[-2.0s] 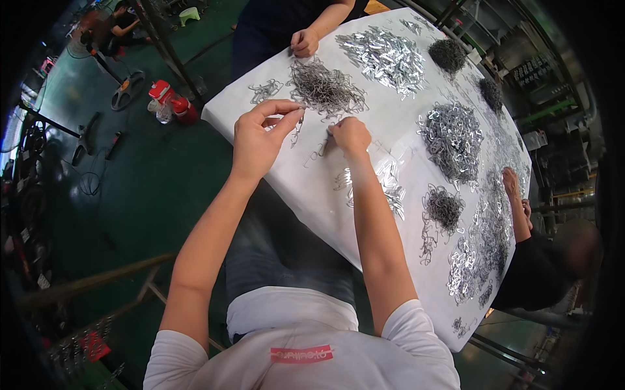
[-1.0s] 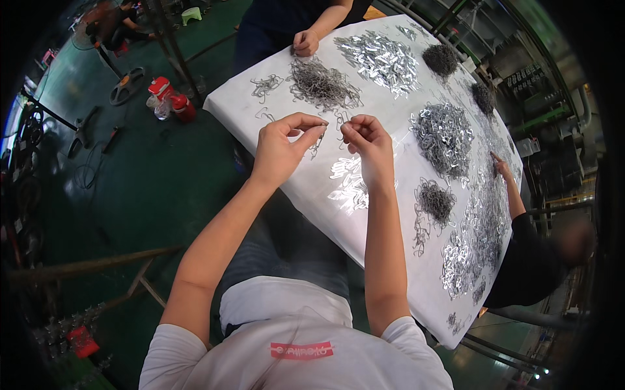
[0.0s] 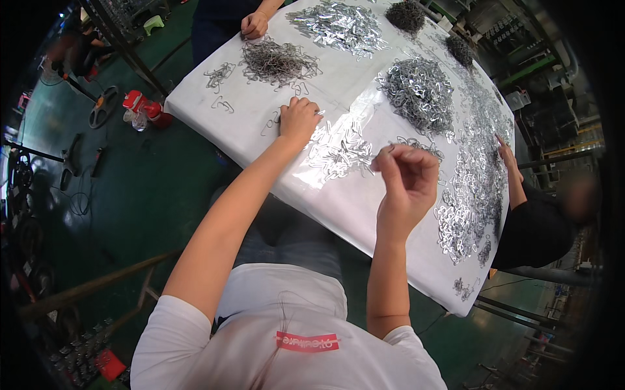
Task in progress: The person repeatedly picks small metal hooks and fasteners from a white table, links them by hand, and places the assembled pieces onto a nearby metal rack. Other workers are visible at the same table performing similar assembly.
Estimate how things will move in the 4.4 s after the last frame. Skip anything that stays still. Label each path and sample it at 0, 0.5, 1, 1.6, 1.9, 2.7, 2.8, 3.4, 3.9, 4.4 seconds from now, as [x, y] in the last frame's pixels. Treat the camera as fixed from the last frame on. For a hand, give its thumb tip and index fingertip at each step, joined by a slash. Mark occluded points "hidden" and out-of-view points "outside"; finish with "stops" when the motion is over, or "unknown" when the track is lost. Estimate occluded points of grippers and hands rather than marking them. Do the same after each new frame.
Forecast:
chain of linked metal hooks and clips: [374, 167] [281, 222] [270, 206] [258, 198] [262, 204] [277, 208] [282, 207] [286, 215] [279, 203] [269, 197]
dark wire hook: [383, 154] [293, 217] hidden hidden hidden hidden hidden hidden hidden hidden
dark wire hook: hidden [303, 115] [303, 115] [305, 112] [300, 128] [289, 201] [292, 203] hidden hidden hidden
flat silver clip: hidden [293, 147] [267, 198] hidden hidden hidden hidden hidden hidden hidden
flat silver clip: hidden hidden hidden hidden hidden hidden hidden [307, 136] [281, 195] hidden
left hand: [317, 116]/[315, 111] [291, 153]/[291, 146] [264, 202]/[262, 195] [257, 204]/[254, 197] [260, 207]/[259, 201] [281, 207]/[281, 192] [274, 192]/[274, 176] [304, 142]/[305, 137] [273, 201]/[275, 192] [268, 202]/[268, 195]
right hand: [384, 156]/[404, 157] [294, 222]/[310, 218] [272, 210]/[282, 207] [309, 110]/[317, 112] [301, 130]/[302, 132] [295, 199]/[296, 198] [296, 203]/[298, 201] [293, 213]/[294, 210] [278, 210]/[282, 204] [288, 112]/[286, 106]

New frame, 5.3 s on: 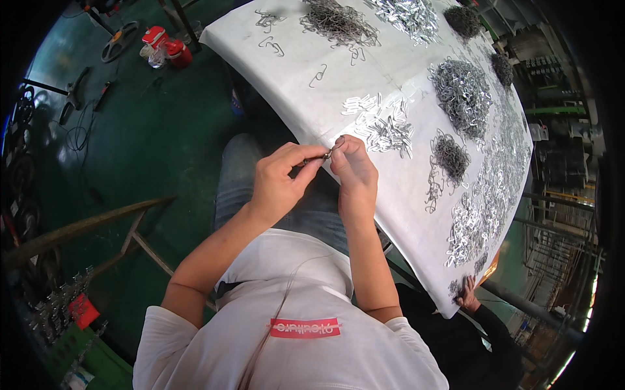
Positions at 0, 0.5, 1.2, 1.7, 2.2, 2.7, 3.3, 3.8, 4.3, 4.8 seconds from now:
chain of linked metal hooks and clips: [312, 160] [333, 171] [329, 171] [320, 157] [311, 142] [306, 144] [316, 148] [317, 156] [326, 173] [330, 178]
dark wire hook: [335, 147] [346, 169] hidden hidden hidden hidden hidden hidden hidden hidden
dark wire hook: [315, 80] [315, 80] [315, 80] [315, 80] [315, 80] [308, 79] [332, 140] [333, 155] hidden hidden
flat silver clip: hidden hidden [338, 105] [329, 141] hidden hidden hidden hidden hidden hidden
left hand: [317, 162]/[322, 146] [358, 100]/[355, 95] [338, 110]/[340, 104] [325, 140]/[324, 132] [307, 143]/[306, 136] [302, 148]/[302, 141] [309, 152]/[311, 141] [305, 141]/[308, 123] [370, 138]/[368, 131] [363, 139]/[363, 133]
right hand: [334, 152]/[336, 151] [339, 173]/[343, 171] [334, 169]/[337, 166] [322, 159]/[325, 155] [332, 132]/[332, 129] [310, 84]/[319, 85] [330, 148]/[329, 146] [327, 160]/[329, 158] [328, 180]/[334, 176] [332, 181]/[334, 178]

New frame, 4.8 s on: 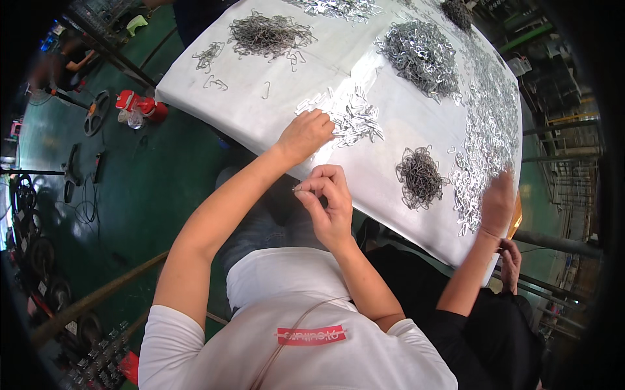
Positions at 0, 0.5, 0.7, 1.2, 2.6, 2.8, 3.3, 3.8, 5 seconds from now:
chain of linked metal hooks and clips: [296, 189] [288, 186] [289, 179] [278, 165] [275, 170] [280, 175] [297, 184] [299, 180] [270, 165]
dark wire hook: [267, 91] [267, 91] [267, 91] [267, 91] [278, 157] [284, 171] hidden hidden hidden
flat silver clip: hidden [307, 115] [292, 131] [279, 152] hidden hidden hidden hidden hidden
flat silver clip: hidden hidden hidden hidden hidden hidden [329, 142] [308, 140] hidden
left hand: [330, 138]/[327, 133] [305, 121]/[305, 115] [289, 134]/[291, 130] [273, 158]/[274, 147] [274, 174]/[273, 166] [275, 173]/[275, 165] [326, 145]/[328, 140] [307, 141]/[309, 135] [269, 172]/[267, 162]
right hand: [299, 192]/[300, 188] [291, 188]/[294, 184] [291, 180]/[294, 175] [282, 171]/[285, 163] [286, 157]/[290, 156] [287, 174]/[293, 169] [300, 188]/[306, 185] [301, 179]/[307, 175] [286, 77]/[292, 77]

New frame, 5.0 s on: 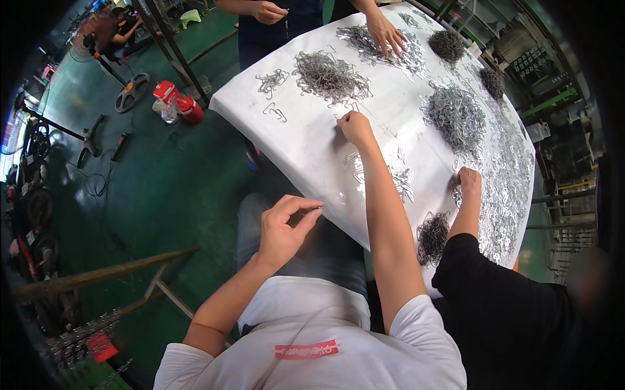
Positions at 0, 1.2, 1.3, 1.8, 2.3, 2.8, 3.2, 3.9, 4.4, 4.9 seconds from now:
chain of linked metal hooks and clips: [320, 208] [328, 229] [329, 229] [330, 227] [330, 223] [329, 212] [322, 215] [326, 218] [327, 227] [326, 229]
dark wire hook: [340, 119] [338, 229] [338, 229] hidden hidden hidden hidden hidden hidden hidden
dark wire hook: hidden hidden hidden hidden hidden [367, 110] [360, 120] [337, 207] [337, 229] hidden
flat silver clip: hidden hidden hidden [344, 168] [341, 203] hidden hidden hidden hidden hidden
left hand: [317, 214]/[318, 205] [341, 175]/[340, 169] [344, 175]/[342, 169] [340, 174]/[342, 168] [334, 206]/[338, 199] [323, 218]/[328, 209] [318, 219]/[322, 211] [322, 221]/[325, 214] [336, 188]/[338, 179] [351, 181]/[353, 174]
right hand: [337, 123]/[342, 123] [333, 227]/[337, 224] [332, 228]/[336, 226] [335, 224]/[339, 222] [334, 218]/[339, 214] [366, 113]/[369, 114] [360, 122]/[365, 121] [336, 214]/[339, 215] [330, 233]/[336, 229] [328, 232]/[333, 228]

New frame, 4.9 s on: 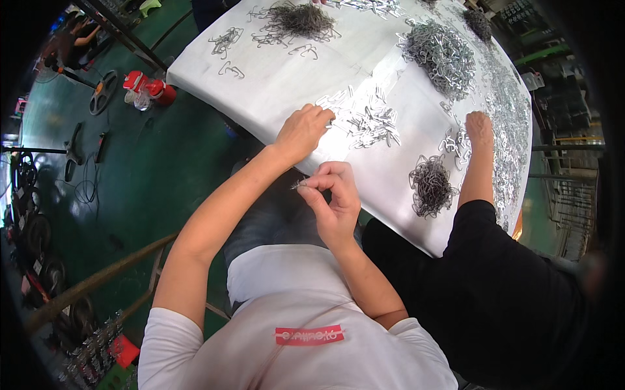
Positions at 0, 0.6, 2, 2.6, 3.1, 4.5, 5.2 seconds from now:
chain of linked metal hooks and clips: [297, 185] [298, 171] [291, 164] [291, 172] [299, 170] [301, 176] [292, 170]
dark wire hook: hidden hidden [315, 79] [306, 163] [311, 162] [308, 174] hidden
flat silver clip: [330, 118] [304, 153] hidden hidden hidden hidden hidden
flat silver clip: hidden hidden hidden hidden hidden [310, 121] [295, 154]
left hand: [326, 129]/[327, 121] [297, 158]/[298, 150] [288, 169]/[289, 161] [292, 175]/[296, 162] [297, 172]/[300, 160] [307, 126]/[310, 120] [287, 160]/[291, 153]
right hand: [299, 189]/[305, 184] [299, 172]/[305, 168] [317, 83]/[319, 82] [305, 167]/[310, 165] [310, 169]/[311, 166] [305, 181]/[307, 176] [291, 176]/[296, 169]

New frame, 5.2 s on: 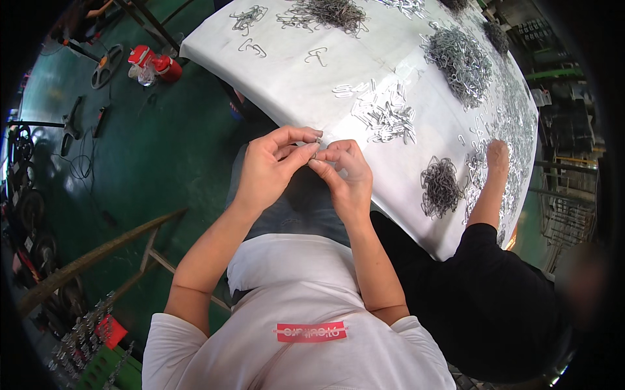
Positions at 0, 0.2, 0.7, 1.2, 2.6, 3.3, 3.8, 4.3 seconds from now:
chain of linked metal hooks and clips: [312, 157] [312, 151] [315, 150] [319, 151] [332, 169] [333, 158] [333, 139] [313, 143]
dark wire hook: [319, 58] [319, 58] [319, 60] [334, 108] [348, 164] hidden hidden hidden
flat silver clip: hidden hidden hidden hidden [346, 94] [343, 117] [338, 128] hidden
left hand: [310, 146]/[314, 139] [308, 149]/[310, 140] [311, 156]/[311, 150] [316, 157]/[315, 150] [346, 96]/[343, 91] [343, 117]/[340, 112] [332, 134]/[330, 126] [315, 149]/[313, 139]
right hand: [311, 163]/[316, 156] [309, 163]/[312, 154] [319, 63]/[329, 65] [341, 106]/[340, 105] [341, 168]/[346, 165] [337, 154]/[342, 151] [330, 148]/[337, 143] [330, 49]/[331, 47]

